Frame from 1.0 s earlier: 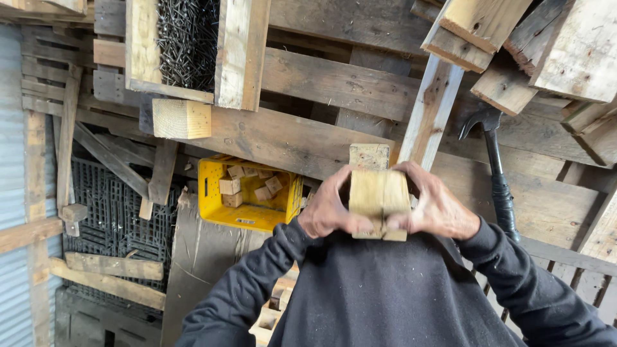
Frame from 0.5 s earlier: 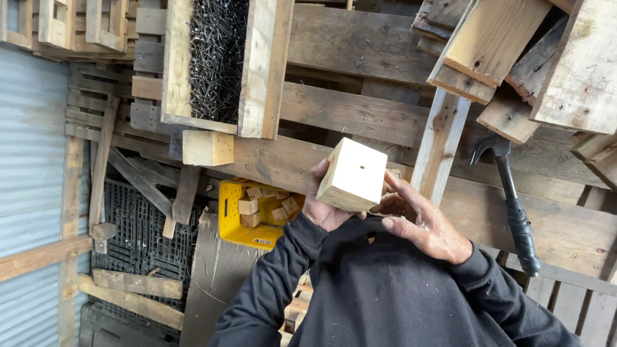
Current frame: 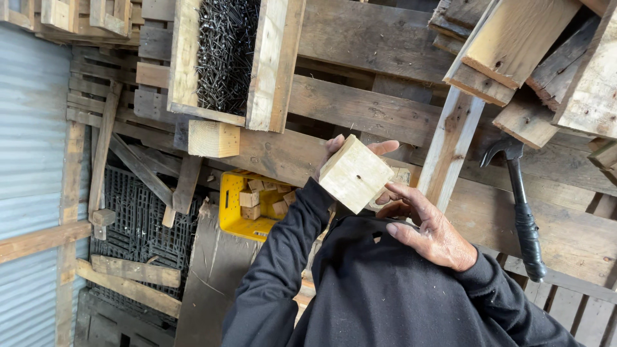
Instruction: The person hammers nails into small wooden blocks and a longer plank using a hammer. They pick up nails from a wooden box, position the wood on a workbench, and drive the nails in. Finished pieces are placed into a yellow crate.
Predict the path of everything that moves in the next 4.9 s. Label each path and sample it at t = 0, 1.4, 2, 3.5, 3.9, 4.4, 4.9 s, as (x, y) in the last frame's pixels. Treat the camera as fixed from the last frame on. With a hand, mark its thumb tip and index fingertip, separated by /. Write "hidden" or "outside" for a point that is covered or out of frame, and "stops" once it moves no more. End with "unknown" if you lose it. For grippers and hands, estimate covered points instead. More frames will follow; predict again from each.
pale wooden block: (356, 174) (373, 170) (379, 168) (319, 124) (219, 185) (222, 172) hidden
left hand: (339, 128)/(392, 142) (361, 166)/(397, 172) (368, 166)/(404, 177) (330, 145)/(310, 113) (197, 182)/(215, 181) (200, 164)/(212, 181) (221, 160)/(208, 164)
right hand: (391, 229)/(388, 183) (382, 215)/(404, 162) (398, 209)/(425, 165) (382, 119)/(388, 109) (353, 100)/(360, 93) (370, 105)/(377, 100) (380, 110)/(388, 105)

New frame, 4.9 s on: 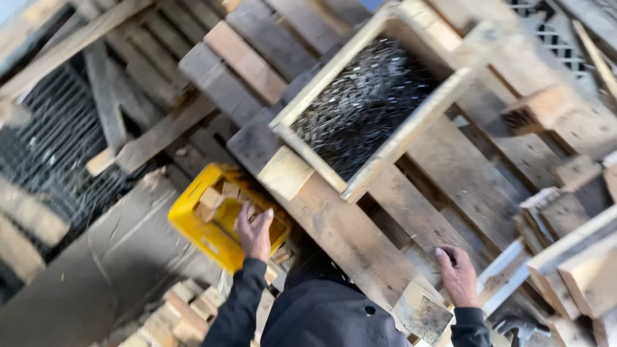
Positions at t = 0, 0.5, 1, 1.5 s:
reddish-brown wooden block: (540, 110) (540, 110) (540, 110) (450, 213)
left hand: (272, 202)/(247, 190) (298, 206)/(248, 174) (522, 132)/(594, 104) (441, 242)/(455, 190)
right hand: (436, 247)/(439, 243) (435, 262)/(437, 255) (419, 305)/(436, 292) (395, 307)/(421, 302)

